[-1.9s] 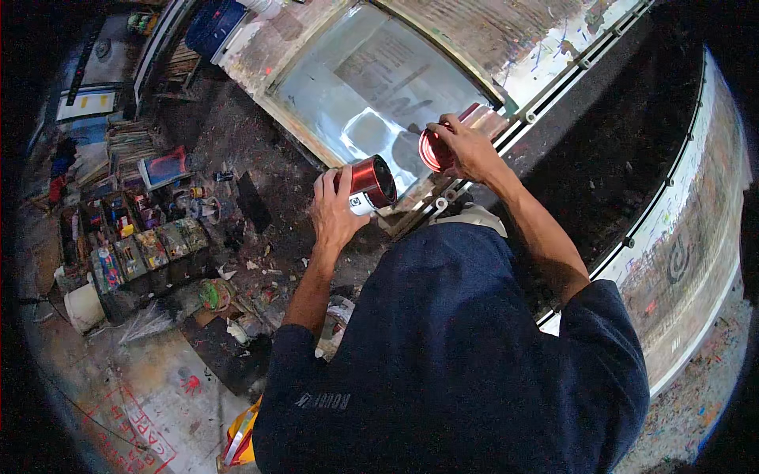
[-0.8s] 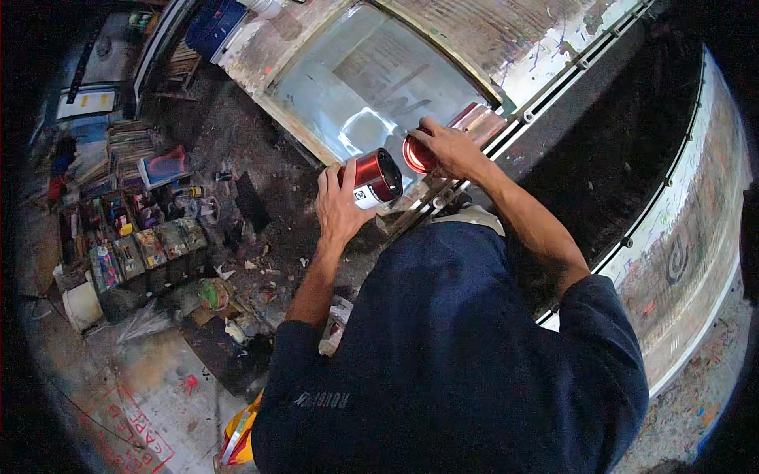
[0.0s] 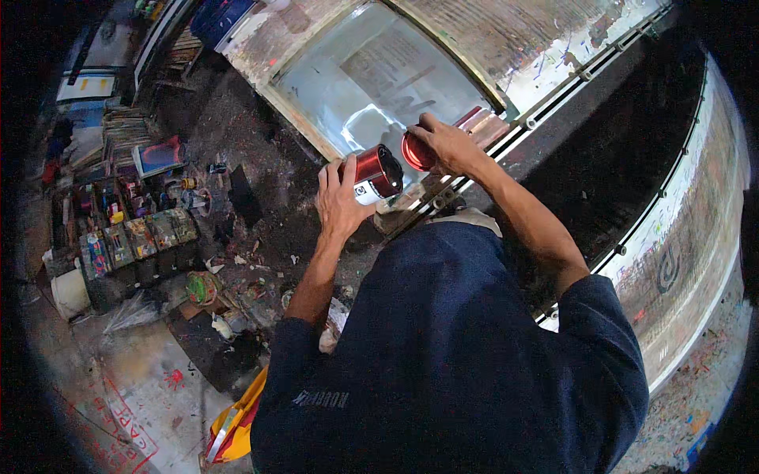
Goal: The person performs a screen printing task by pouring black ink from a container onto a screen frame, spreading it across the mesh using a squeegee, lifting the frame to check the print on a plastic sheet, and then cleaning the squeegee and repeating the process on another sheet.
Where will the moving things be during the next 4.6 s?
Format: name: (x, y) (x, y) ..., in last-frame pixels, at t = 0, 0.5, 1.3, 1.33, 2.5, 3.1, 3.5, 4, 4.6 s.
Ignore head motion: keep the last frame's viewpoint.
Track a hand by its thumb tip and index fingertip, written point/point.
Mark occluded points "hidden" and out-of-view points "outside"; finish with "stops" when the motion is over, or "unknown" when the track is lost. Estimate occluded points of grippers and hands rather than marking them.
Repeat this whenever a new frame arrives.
red ink can with white label: (374, 175) (376, 174) (359, 183) (357, 184) (335, 215) (307, 310) (288, 352) (296, 342) (301, 343)
round red can lid: (417, 150) (407, 156) (402, 158) (403, 158) (301, 216) (291, 312) (278, 353) (291, 343) (299, 347)
left hand: (371, 203)/(354, 155) (373, 203)/(356, 154) (376, 205)/(342, 166) (376, 205)/(340, 168) (397, 207)/(345, 186) (360, 266)/(324, 280) (314, 319)/(304, 333) (311, 323)/(308, 332) (367, 309)/(365, 316)
right hand: (432, 153)/(410, 128) (429, 167)/(404, 134) (424, 162)/(402, 136) (426, 162)/(403, 136) (400, 202)/(353, 165) (313, 225)/(298, 215) (364, 270)/(358, 266) (389, 278)/(394, 262) (383, 302)/(387, 288)

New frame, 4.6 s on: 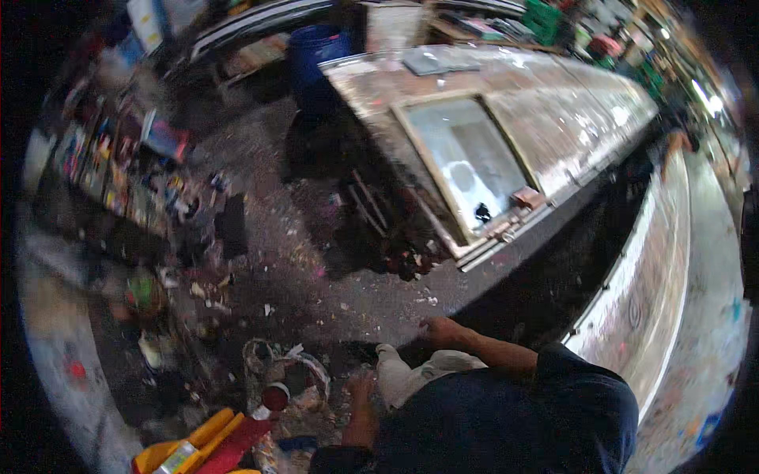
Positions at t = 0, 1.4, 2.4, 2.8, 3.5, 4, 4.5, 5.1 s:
white plastic squeeze bottle: hidden (419, 44) (411, 45) (402, 51) (482, 209) (478, 221) (480, 214) (481, 212)
small wooden squeegee: (525, 198) (525, 198) (525, 198) (525, 198) (514, 181) (489, 200) (480, 199) (481, 202)
left hand: (368, 369)/(362, 377) (374, 143)/(369, 142) (397, 51)/(381, 38) (372, 59)/(344, 50) (471, 243)/(459, 210) (465, 241)/(461, 216) (465, 228)/(461, 215) (465, 226)/(461, 216)
right hand: (421, 340)/(421, 330) (541, 188)/(539, 187) (533, 186)/(532, 192) (536, 186)/(535, 185) (521, 183)/(514, 178) (482, 203)/(483, 197) (478, 205)/(480, 199) (478, 209)/(481, 202)

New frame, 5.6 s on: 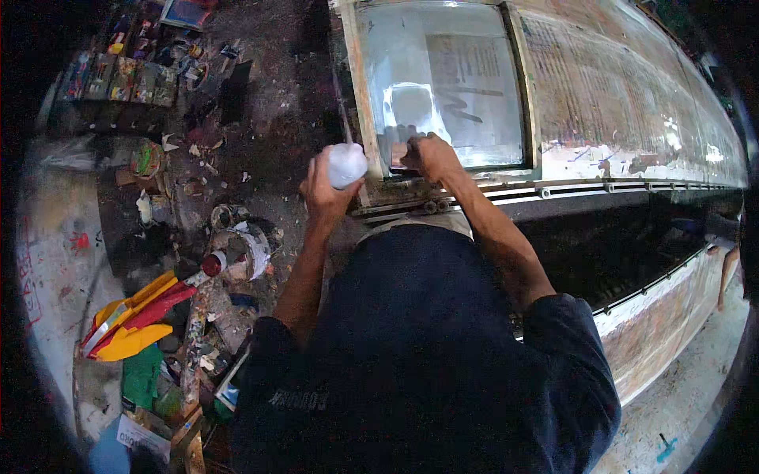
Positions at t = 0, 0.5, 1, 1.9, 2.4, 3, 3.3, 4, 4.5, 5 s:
white plastic squeeze bottle: (344, 167) (320, 193) (328, 208) (337, 195) (320, 182) (319, 247) (328, 261) (332, 242) (332, 245) (331, 199)
small wooden squeegee: (408, 155) (406, 162) (423, 151) (425, 151) (410, 154) (429, 149) (415, 151) (430, 146) (420, 166) (416, 146)
left hand: (362, 181)/(334, 147) (340, 202)/(307, 180) (360, 207)/(343, 170) (371, 186)/(374, 159) (340, 191)/(305, 170) (329, 242)/(298, 241) (330, 251)/(301, 254) (339, 236)/(311, 233) (338, 240)/(312, 233) (354, 204)/(336, 171)
right hand: (410, 163)/(417, 153) (414, 170)/(419, 158) (422, 156)/(429, 145) (423, 148)/(437, 141) (411, 159)/(420, 146) (428, 155)/(431, 147) (422, 155)/(425, 147) (444, 159)/(436, 149) (433, 171)/(423, 159) (420, 153)/(431, 142)

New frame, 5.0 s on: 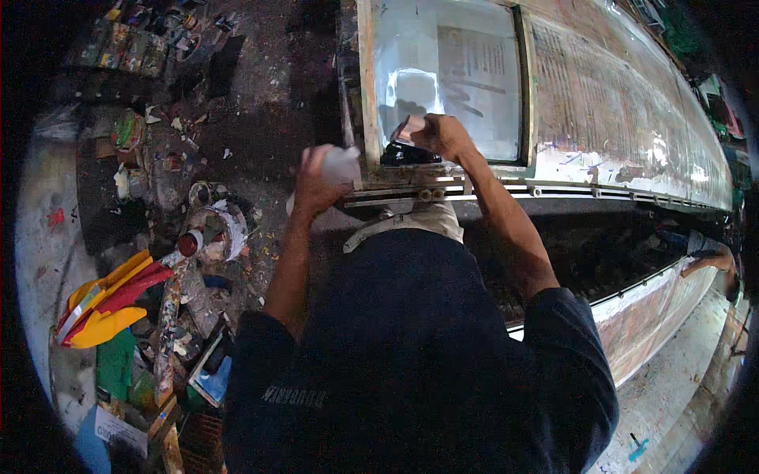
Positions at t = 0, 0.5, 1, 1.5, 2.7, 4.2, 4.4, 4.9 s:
white plastic squeeze bottle: (324, 179) (345, 162) (355, 162) (342, 164) (275, 260) (196, 225) (192, 222) (194, 219)
small wooden squeegee: (415, 133) (446, 126) (449, 127) (438, 130) (426, 137) (438, 157) (452, 139) (429, 131)
left hand: (347, 186)/(332, 150) (371, 156)/(381, 139) (381, 158)/(387, 141) (356, 172)/(327, 144) (279, 260)/(262, 274) (206, 226)/(200, 234) (213, 229)/(208, 237) (338, 146)/(321, 147)
right hand: (419, 140)/(430, 130) (429, 133)/(443, 129) (435, 131)/(450, 129) (427, 132)/(439, 128) (426, 136)/(426, 133) (448, 158)/(444, 147) (465, 149)/(458, 138) (436, 142)/(435, 136)

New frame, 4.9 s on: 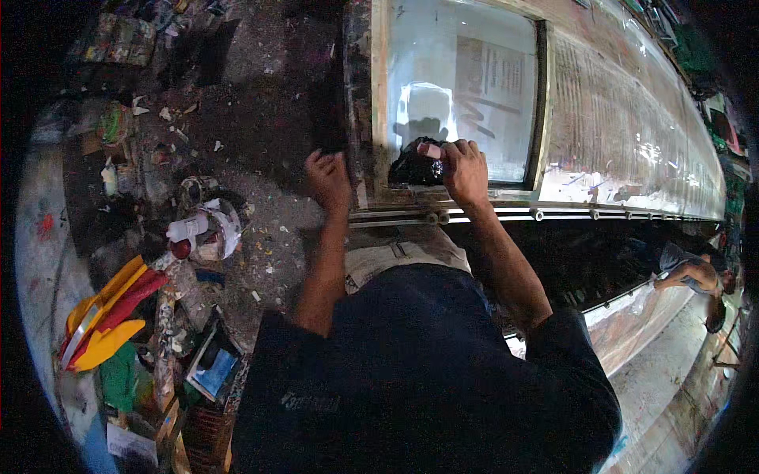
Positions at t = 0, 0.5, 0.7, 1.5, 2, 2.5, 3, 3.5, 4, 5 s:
small wooden squeegee: (438, 152) (440, 179) (454, 159) (476, 170) (484, 151) (441, 165) (415, 159) (419, 167) (410, 181) (413, 181)
wooden screen printing frame: (461, 92) (458, 94) (467, 85) (461, 92) (459, 90) (474, 88) (475, 95) stops
left hand: (339, 158)/(321, 156) (394, 106)/(368, 110) (395, 102)/(370, 99) (388, 111)/(374, 107) (383, 118)/(377, 117) (391, 130)/(388, 116) (395, 139)/(394, 124) (394, 136)/(394, 125) (395, 116)/(391, 116) (403, 110)/(373, 89)
right hand: (444, 164)/(443, 157) (450, 185)/(445, 171) (456, 180)/(453, 162) (484, 180)/(483, 164) (482, 157)/(486, 148) (438, 174)/(446, 160) (416, 173)/(423, 158) (429, 175)/(437, 160) (427, 182)/(423, 168) (435, 197)/(429, 171)

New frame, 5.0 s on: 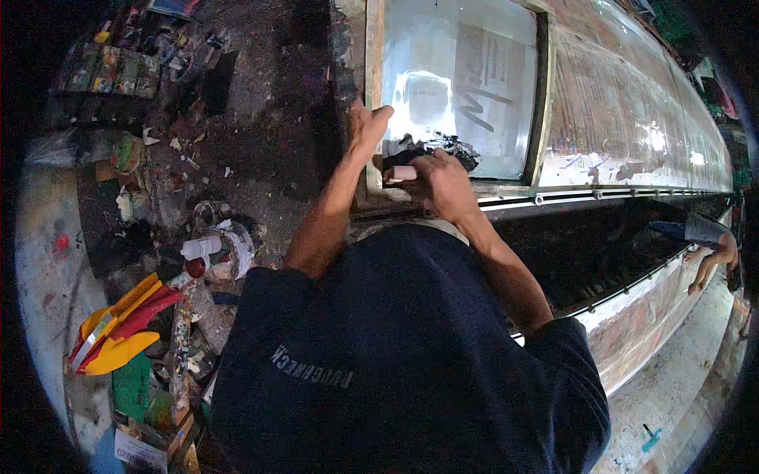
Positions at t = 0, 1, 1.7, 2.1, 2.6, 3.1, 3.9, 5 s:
small wooden squeegee: (407, 174) (451, 148) (453, 160) (458, 154) (465, 151) (418, 162) (412, 167) (435, 185)
left hand: (390, 110)/(363, 96) (381, 109)/(366, 108) (374, 122)/(368, 124) (375, 124)/(373, 127) (376, 127)/(379, 132) (380, 139)/(382, 129) (385, 123)/(381, 119) (385, 112)/(371, 116)
right hand: (430, 188)/(420, 163) (442, 155)/(452, 148) (461, 168)/(463, 154) (459, 161)/(464, 147) (471, 156)/(482, 145) (432, 168)/(438, 154) (428, 182)/(418, 162) (444, 191)/(435, 173)

